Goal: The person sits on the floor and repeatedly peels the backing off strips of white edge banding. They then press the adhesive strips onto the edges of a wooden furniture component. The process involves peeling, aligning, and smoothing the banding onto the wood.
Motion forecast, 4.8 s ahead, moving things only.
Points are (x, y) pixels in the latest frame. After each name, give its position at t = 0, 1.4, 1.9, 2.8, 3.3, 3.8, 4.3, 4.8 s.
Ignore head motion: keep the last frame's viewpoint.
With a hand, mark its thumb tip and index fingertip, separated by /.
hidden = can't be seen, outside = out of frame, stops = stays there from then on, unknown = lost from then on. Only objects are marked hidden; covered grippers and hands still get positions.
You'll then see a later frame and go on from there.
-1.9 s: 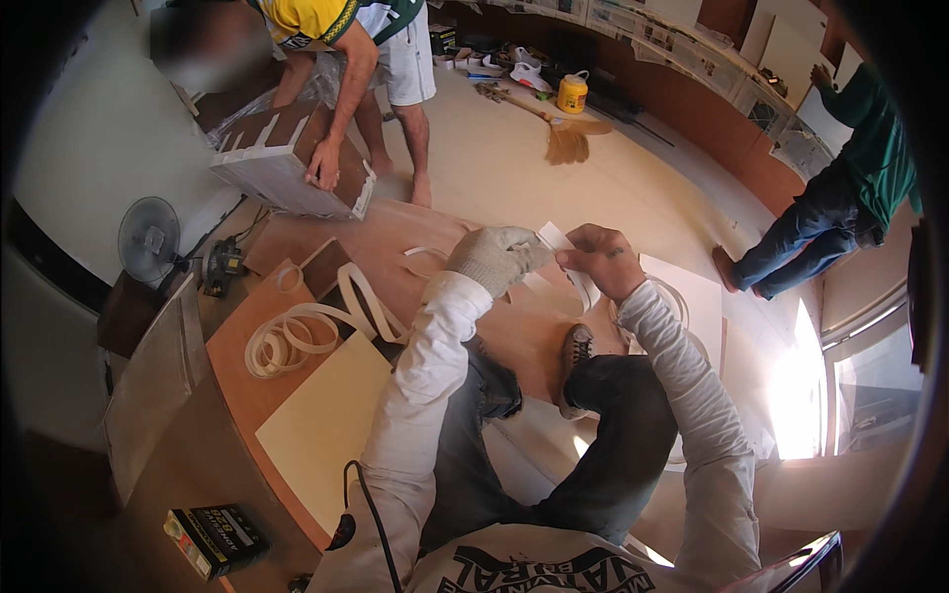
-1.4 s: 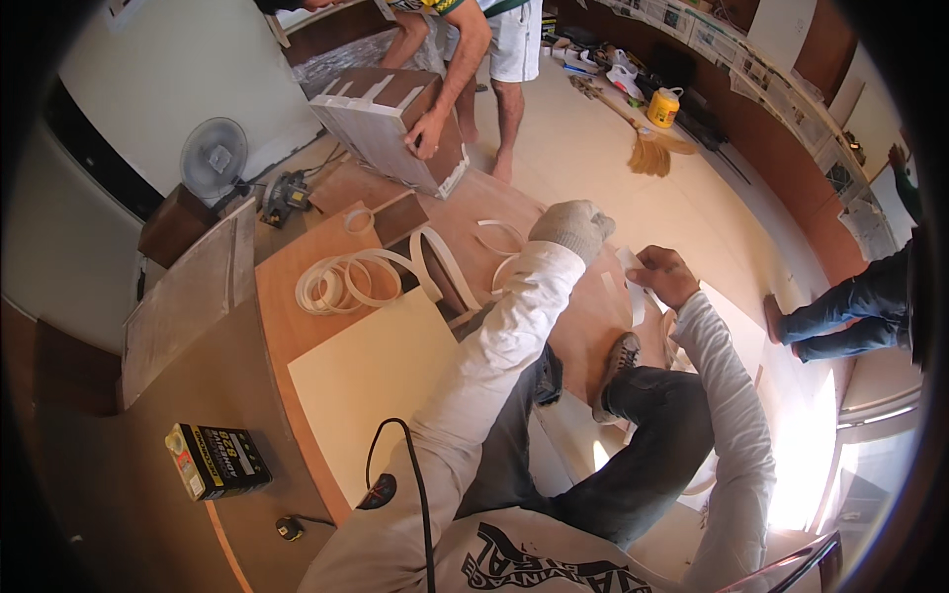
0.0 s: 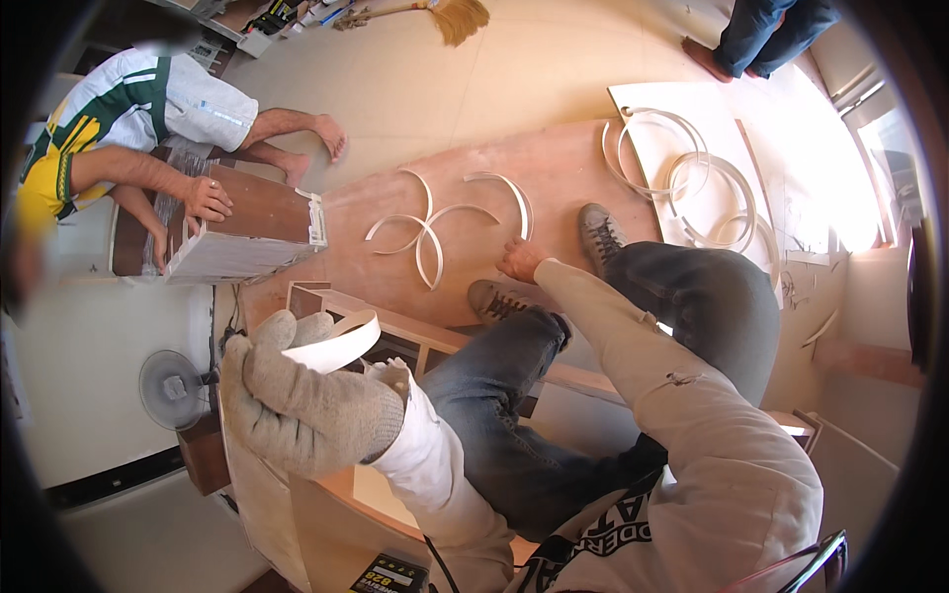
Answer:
long coiled white edge banding: (338, 347) (377, 335) (370, 341) (354, 336) (303, 418) (331, 462) (329, 445) (312, 445)
short white edge banding strip: (519, 197) (537, 187) (530, 200) (482, 198) (479, 164) (504, 251) (513, 294) (408, 262)
short white edge banding strip: (516, 193) (480, 187) (494, 204) stops
left hand: (241, 359)/(235, 336) (269, 322)/(228, 324) (269, 329)/(225, 330) (283, 324)/(243, 310) (324, 217)/(297, 194) (415, 245)/(370, 149) (422, 250)/(356, 149) (383, 311)/(323, 196)
right hand: (510, 271)/(511, 269) (494, 234)/(494, 230) (467, 249)/(463, 240) (420, 249)/(415, 239) (387, 149)/(391, 137) (447, 212)/(425, 197) (399, 217)/(422, 175) (459, 300)/(399, 220)

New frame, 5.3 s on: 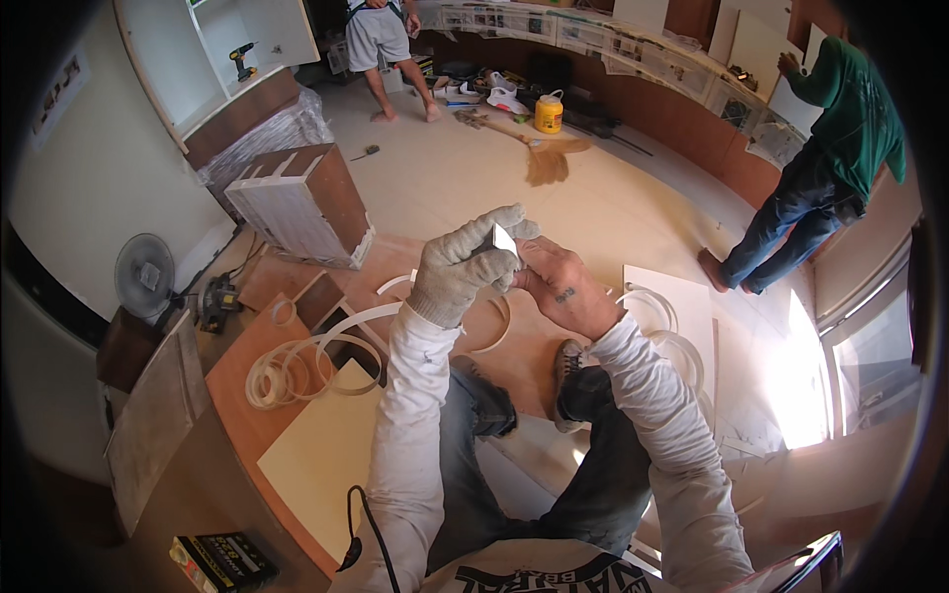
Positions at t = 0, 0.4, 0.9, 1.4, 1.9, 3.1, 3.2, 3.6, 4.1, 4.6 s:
long coiled white edge banding: (371, 314) (372, 294) (359, 295) (325, 325) (409, 292) (371, 336) (373, 339) (353, 382) (382, 315) (395, 312)
short white edge banding strip: (504, 242) (397, 265) (399, 246) (409, 236) (471, 223) (522, 278) (501, 279) (459, 342) (507, 338) (481, 342)
left hand: (511, 262)/(511, 210) (514, 245)/(508, 196) (517, 251)/(521, 209) (543, 267)/(557, 238) (533, 276)/(529, 230) (501, 284)/(514, 242) (477, 294)/(499, 251) (427, 379)/(453, 336) (490, 367)/(492, 315) (471, 379)/(459, 326)
right hand: (513, 282)/(515, 257) (540, 233)/(532, 220) (519, 247)/(516, 243) (552, 240)/(525, 238) (529, 227)/(514, 215) (550, 297)/(518, 285) (556, 300)/(526, 291) (559, 319)/(536, 320) (541, 333)/(517, 323) (508, 343)/(499, 341)

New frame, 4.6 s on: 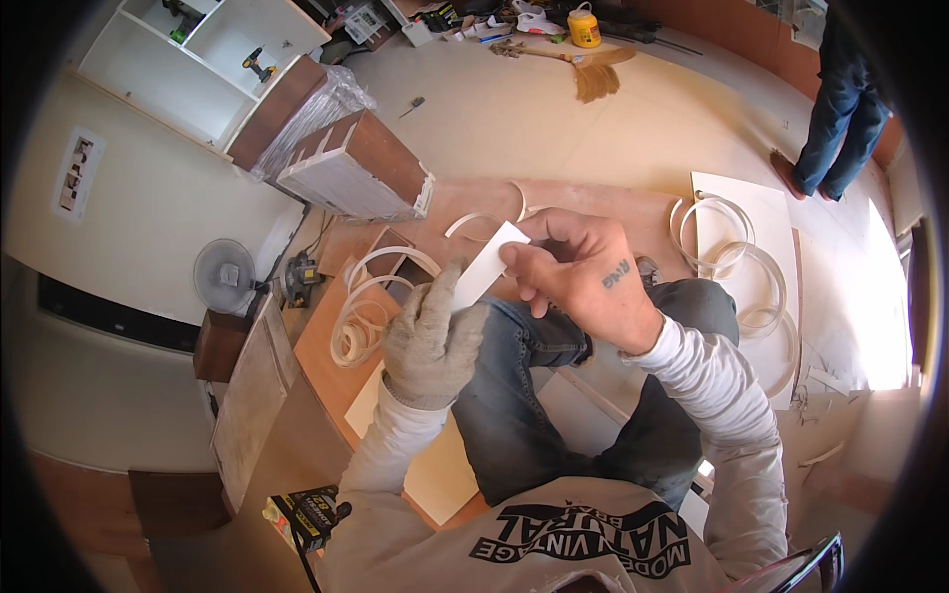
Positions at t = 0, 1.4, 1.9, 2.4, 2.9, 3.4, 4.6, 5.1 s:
long coiled white edge banding: (393, 252) (378, 269) (376, 257) (339, 305) (403, 235) (493, 278) (507, 290) (501, 281)
short white edge banding strip: (486, 267) (507, 305) (509, 260) (527, 195) (621, 190) (656, 261) (662, 275) (664, 274)
left hand: (488, 307)/(459, 254) (502, 328)/(492, 270) (510, 288)/(508, 246) (490, 238)/(490, 252) (551, 220)/(538, 229) (612, 267)/(602, 272) (609, 279)/(599, 286) (610, 280)/(609, 270)
right hand: (510, 264)/(506, 264) (522, 280)/(503, 295) (513, 249)/(519, 257) (618, 117)/(625, 123) (735, 144)/(741, 152) (742, 247)/(746, 252) (743, 277)/(755, 263) (678, 368)/(690, 343)

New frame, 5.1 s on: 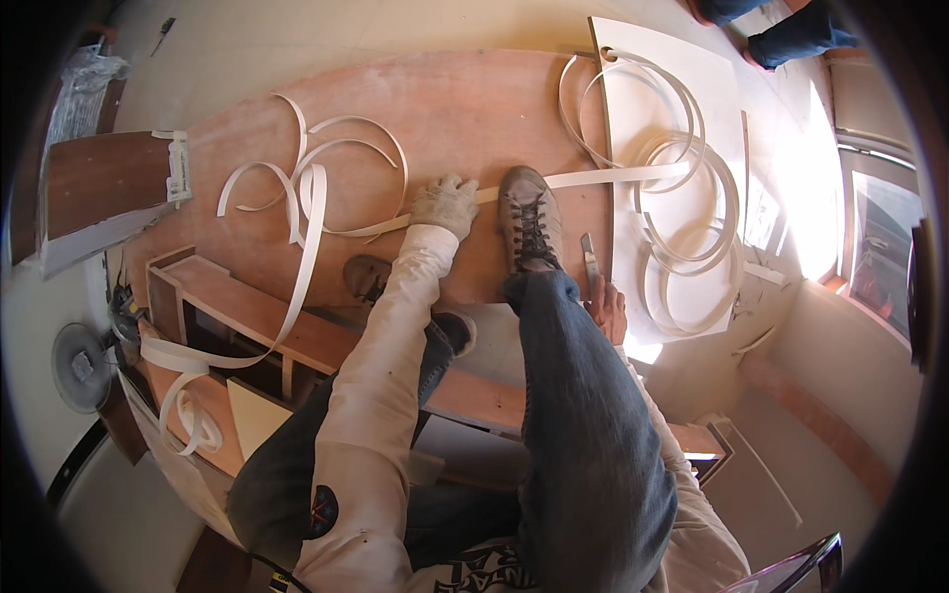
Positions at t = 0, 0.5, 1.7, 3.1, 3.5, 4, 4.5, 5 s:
long coiled white edge banding: (307, 267) (315, 267) (328, 263) (310, 265) stops
utility knife: (592, 270) (597, 286) (478, 220) (478, 217) (477, 216) (477, 224) (477, 232) (476, 213)
left hand: (470, 204)/(465, 186) (471, 203)/(471, 197) (452, 199)/(453, 195) (448, 204)/(445, 197) stops
right hand: (590, 305)/(604, 274) (597, 313)/(605, 286) (487, 258)/(493, 211) (473, 260)/(485, 214) (472, 260)/(480, 216) (476, 262)/(482, 220) (472, 270)/(482, 224) (469, 257)/(479, 210)

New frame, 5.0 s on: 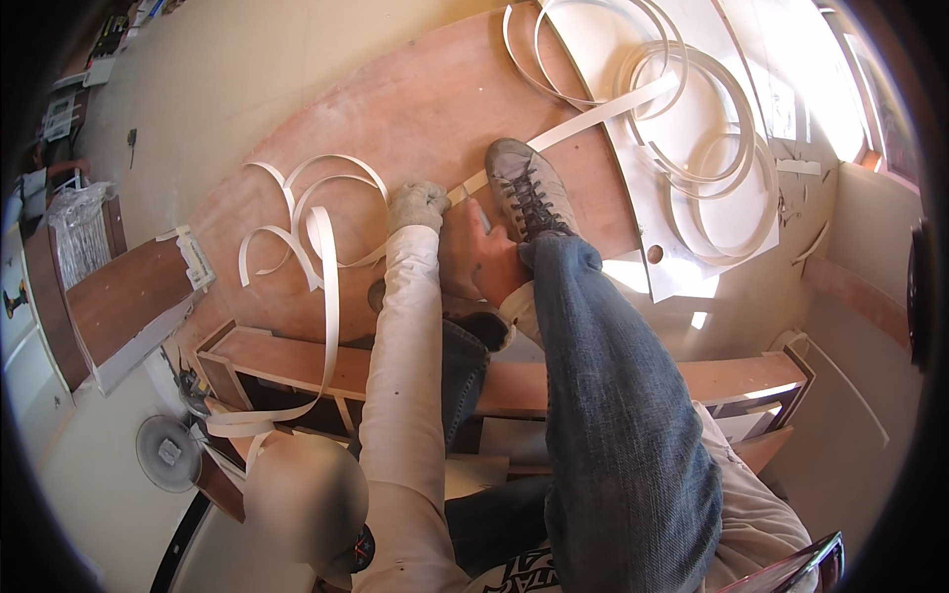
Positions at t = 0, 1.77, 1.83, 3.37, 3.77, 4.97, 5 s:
long coiled white edge banding: (331, 304) (331, 302) (332, 303) (283, 589) outside (285, 539) (285, 540)
short white edge banding strip: (552, 136) (546, 141) (548, 138) (435, 547) outside outside outside
left hand: (445, 203)/(439, 194) (445, 202)/(440, 198) (445, 202)/(439, 198) outside/(189, 522) outside (205, 458)/(205, 420) (191, 457)/(194, 421)
right hand: (483, 248)/(474, 200) (587, 357)/(577, 324) (614, 358)/(605, 327) (258, 574)/(122, 569) unknown

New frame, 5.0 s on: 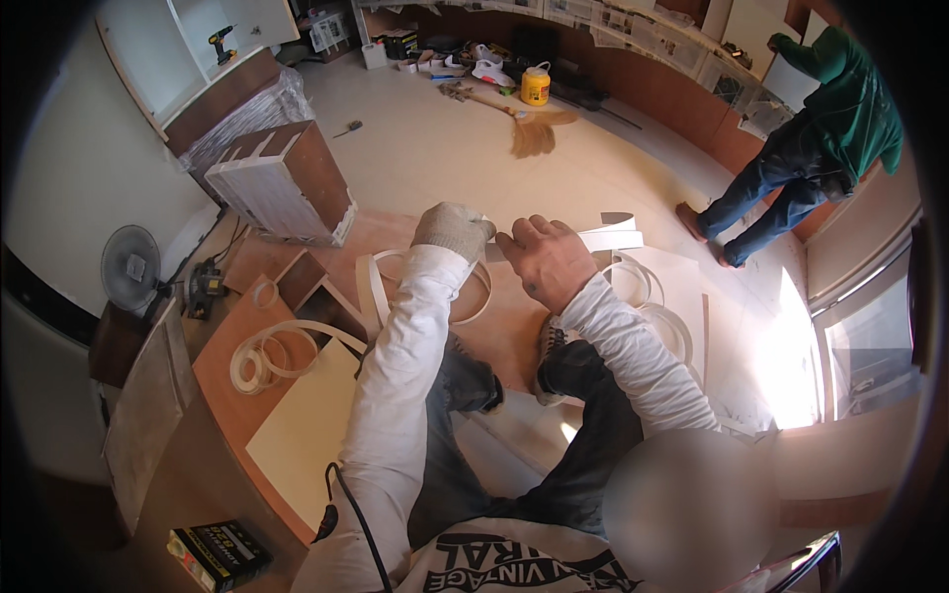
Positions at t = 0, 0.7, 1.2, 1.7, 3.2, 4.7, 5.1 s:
long coiled white edge banding: (326, 329) (307, 272) (313, 266) (321, 260) (332, 279) (323, 275) (326, 273)
short white edge banding strip: (608, 239) (577, 284) (490, 308) (451, 299) (504, 228) (482, 313) (485, 297)
short white edge banding strip: (617, 224) (571, 304) (490, 308) (442, 311) (509, 306) hidden hidden
left hand: (484, 225)/(475, 228) (371, 171)/(360, 165) (376, 172)/(368, 173) (384, 175)/(378, 176) (416, 179)/(413, 179) (394, 175)/(394, 178) (398, 172)/(391, 170)
right hand: (523, 255)/(515, 237) (551, 237)/(555, 234) (500, 302)/(505, 299) (455, 276)/(456, 277) (500, 170)/(498, 178) (502, 322)/(499, 320) (506, 321)/(501, 319)

